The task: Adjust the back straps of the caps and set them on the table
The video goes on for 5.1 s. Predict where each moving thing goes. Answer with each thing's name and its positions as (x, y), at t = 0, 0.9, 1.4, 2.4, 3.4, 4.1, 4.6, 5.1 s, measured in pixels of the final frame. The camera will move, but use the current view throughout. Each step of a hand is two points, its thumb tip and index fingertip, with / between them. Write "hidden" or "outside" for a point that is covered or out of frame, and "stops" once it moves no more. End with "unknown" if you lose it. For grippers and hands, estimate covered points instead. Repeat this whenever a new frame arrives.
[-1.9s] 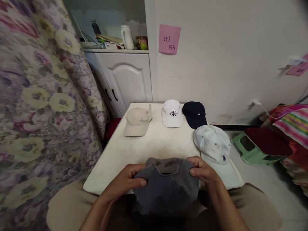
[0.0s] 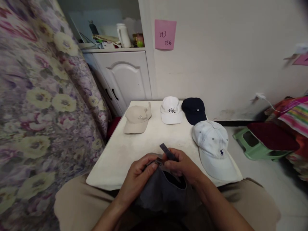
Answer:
left hand: (157, 163)/(162, 162) (162, 166)/(163, 163) (161, 166)/(163, 157) (160, 169)/(162, 159) (161, 171)/(164, 161) (162, 171)/(165, 160) stops
right hand: (163, 165)/(164, 161) (162, 161)/(166, 162) (163, 158)/(166, 163) (166, 159)/(169, 165) (166, 164)/(164, 168) (166, 166)/(164, 166) (165, 162)/(166, 163) (165, 160)/(166, 160)

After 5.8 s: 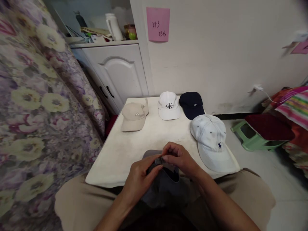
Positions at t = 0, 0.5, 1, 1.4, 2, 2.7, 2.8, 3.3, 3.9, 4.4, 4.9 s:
left hand: (161, 166)/(164, 155) (158, 164)/(162, 157) (159, 166)/(164, 158) (157, 166)/(159, 159) (159, 167)/(160, 162) (160, 167)/(161, 162) (160, 167)/(161, 162) (159, 167)/(160, 162) (160, 168)/(162, 162) (160, 169)/(161, 166) (160, 169)/(161, 162)
right hand: (162, 159)/(164, 156) (164, 160)/(165, 160) (163, 158)/(165, 158) (162, 160)/(165, 159) (163, 162)/(165, 161) (162, 161)/(165, 161) (162, 162)/(165, 161) (166, 162)/(164, 157) (165, 159)/(163, 157) (165, 164)/(165, 165) (163, 162)/(164, 165)

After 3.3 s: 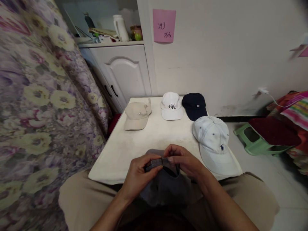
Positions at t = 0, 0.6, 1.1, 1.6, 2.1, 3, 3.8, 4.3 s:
left hand: (161, 166)/(162, 161) (162, 166)/(164, 161) (162, 168)/(163, 164) (162, 167)/(163, 161) (158, 165)/(163, 157) (162, 164)/(161, 170) stops
right hand: (168, 161)/(167, 156) (167, 158)/(165, 156) (167, 163)/(167, 164) (166, 161)/(166, 163) (165, 160)/(168, 164) (165, 167)/(167, 167) (165, 168)/(167, 168) (164, 165)/(166, 165)

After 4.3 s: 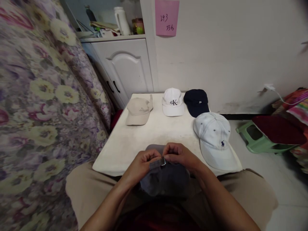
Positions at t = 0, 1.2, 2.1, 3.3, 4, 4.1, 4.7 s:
left hand: (163, 157)/(159, 164) (162, 157)/(162, 154) (155, 161)/(159, 150) (160, 158)/(161, 154) (163, 159)/(163, 156) stops
right hand: (164, 158)/(166, 158) (162, 160)/(161, 160) (164, 148)/(166, 150) (163, 152)/(165, 153) stops

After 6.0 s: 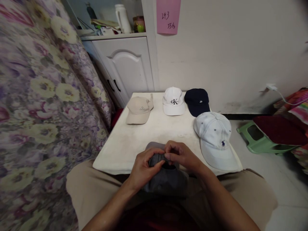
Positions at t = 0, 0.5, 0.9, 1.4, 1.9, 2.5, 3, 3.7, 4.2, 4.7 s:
left hand: (163, 160)/(164, 155) (163, 160)/(164, 155) (164, 160)/(165, 155) (162, 157)/(162, 152) (153, 150)/(156, 149) (159, 152)/(156, 153) (158, 152)/(154, 156) (158, 154)/(153, 159) (158, 153)/(152, 158) (161, 155)/(161, 155)
right hand: (164, 157)/(168, 157) (167, 155)/(168, 156) (165, 156)/(168, 155) (163, 165)/(162, 154) (162, 158)/(162, 153) (162, 157)/(161, 153) (163, 157)/(162, 153) (160, 159)/(160, 155) stops

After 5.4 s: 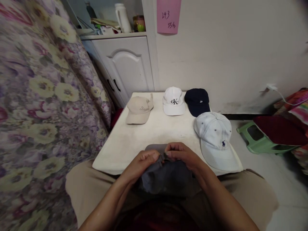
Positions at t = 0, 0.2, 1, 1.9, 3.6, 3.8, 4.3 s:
gray baseball cap: (166, 173) (166, 174) (166, 174) (168, 176) (170, 163) (169, 159) (169, 153)
left hand: (160, 154)/(159, 164) (158, 153)/(158, 166) (166, 159)/(162, 166) (158, 157)/(156, 159) (138, 148)/(141, 145) (145, 144)/(150, 138) (150, 134)/(156, 125)
right hand: (166, 155)/(168, 157) (166, 156)/(168, 158) (165, 157)/(168, 159) (183, 158)/(179, 154) (185, 138)/(183, 135) (185, 135)/(183, 134) (189, 138)/(185, 139)

